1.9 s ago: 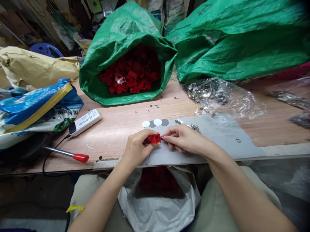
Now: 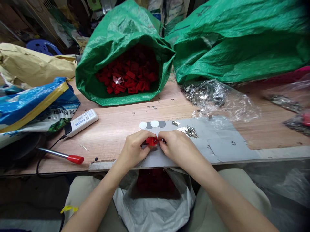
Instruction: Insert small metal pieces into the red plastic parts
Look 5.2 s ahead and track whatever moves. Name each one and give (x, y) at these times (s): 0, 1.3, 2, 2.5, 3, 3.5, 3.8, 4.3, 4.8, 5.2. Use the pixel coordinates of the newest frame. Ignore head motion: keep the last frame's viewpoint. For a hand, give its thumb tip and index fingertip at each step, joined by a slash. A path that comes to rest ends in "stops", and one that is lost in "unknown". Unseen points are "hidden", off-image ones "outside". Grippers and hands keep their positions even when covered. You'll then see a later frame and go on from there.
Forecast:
red plastic part: (151, 141) (151, 138) (140, 133) (140, 135) (159, 185) hidden hidden hidden hidden hidden
red plastic part: hidden hidden hidden hidden hidden hidden hidden (134, 96) (136, 127) (133, 127)
small yellow-handled metal tool: hidden hidden hidden hidden (180, 128) (172, 127) (158, 112) (141, 91) (156, 105) (157, 118)
left hand: (153, 143)/(156, 138) (156, 143)/(153, 135) (137, 126)/(142, 130) (139, 128)/(142, 130) (155, 181)/(158, 179) (167, 180)/(172, 169) (157, 145)/(158, 138) (135, 123)/(127, 111) (145, 129)/(137, 123) (143, 128)/(136, 123)
right hand: (163, 140)/(160, 144) (162, 140)/(159, 143) (151, 138)/(142, 127) (149, 139)/(139, 130) (166, 115)/(164, 108) (160, 115)/(162, 108) (138, 100)/(140, 97) (135, 98)/(140, 102) (154, 106)/(154, 108) (145, 119)/(148, 118)

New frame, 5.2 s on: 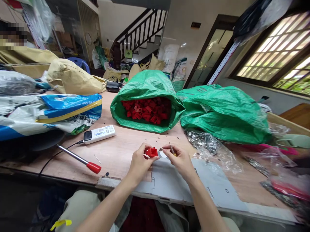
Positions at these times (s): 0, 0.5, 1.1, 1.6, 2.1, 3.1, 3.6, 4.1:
red plastic part: (151, 152) (157, 158) (158, 159) (158, 160) (161, 167) (159, 166) stops
small yellow-handled metal tool: (172, 150) (172, 160) (171, 157) (173, 159) (171, 163) (189, 169) (180, 164) (176, 164)
small metal ring: (161, 149) (162, 156) hidden hidden hidden hidden hidden hidden
small flat metal piece: hidden hidden hidden hidden hidden (175, 166) (175, 166) (168, 164)
left hand: (160, 156)/(154, 150) (163, 162)/(160, 156) (163, 163)/(159, 156) (162, 163)/(162, 157) (164, 173)/(163, 162) (165, 171)/(160, 165) stops
right hand: (163, 148)/(162, 148) (163, 158)/(163, 156) (166, 156)/(165, 164) (165, 157)/(165, 164) (167, 166)/(165, 169) (181, 167)/(180, 170) (173, 162)/(169, 162) (170, 162)/(166, 162)

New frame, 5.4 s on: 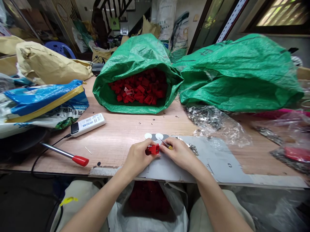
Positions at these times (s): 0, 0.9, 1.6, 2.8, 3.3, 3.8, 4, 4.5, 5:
left hand: (159, 155)/(157, 148) (158, 153)/(154, 149) (157, 153)/(155, 147) (158, 155)/(155, 150) stops
right hand: (161, 144)/(163, 150) (160, 144)/(162, 151) (161, 146)/(160, 149) (166, 150)/(160, 153) (165, 151)/(161, 154) (163, 149)/(161, 153) stops

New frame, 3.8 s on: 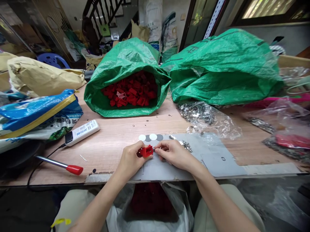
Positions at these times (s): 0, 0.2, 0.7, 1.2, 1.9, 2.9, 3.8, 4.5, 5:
red plastic part: (146, 151) (148, 151) (147, 151) (148, 150) (136, 145) (138, 147) hidden hidden hidden
small yellow-handled metal tool: (158, 148) (159, 148) (159, 149) (157, 148) hidden hidden hidden outside outside
left hand: (151, 155)/(146, 153) (152, 155)/(147, 154) (152, 154)/(146, 153) (153, 153)/(148, 153) (136, 138)/(137, 145) (138, 139)/(139, 147) (156, 176)/(160, 172) (138, 131)/(137, 132) (139, 134)/(138, 134)
right hand: (156, 149)/(155, 153) (157, 149)/(154, 153) (156, 150)/(153, 153) (156, 150)/(155, 154) (147, 151)/(141, 139) (147, 147)/(141, 141) (139, 104)/(139, 104) outside/(64, 216) unknown

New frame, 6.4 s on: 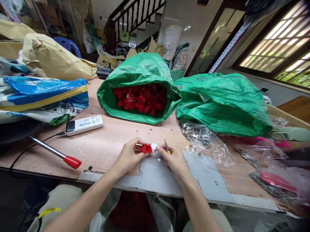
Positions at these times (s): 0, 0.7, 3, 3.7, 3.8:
red plastic part: (146, 149) (149, 149) (179, 144) (150, 151) (151, 150)
small yellow-handled metal tool: (168, 149) (166, 150) (188, 165) (167, 158) (166, 158)
right hand: (158, 145)/(159, 150) (156, 144)/(156, 149) (178, 144)/(178, 147) (162, 159)/(161, 161) (161, 159)/(160, 161)

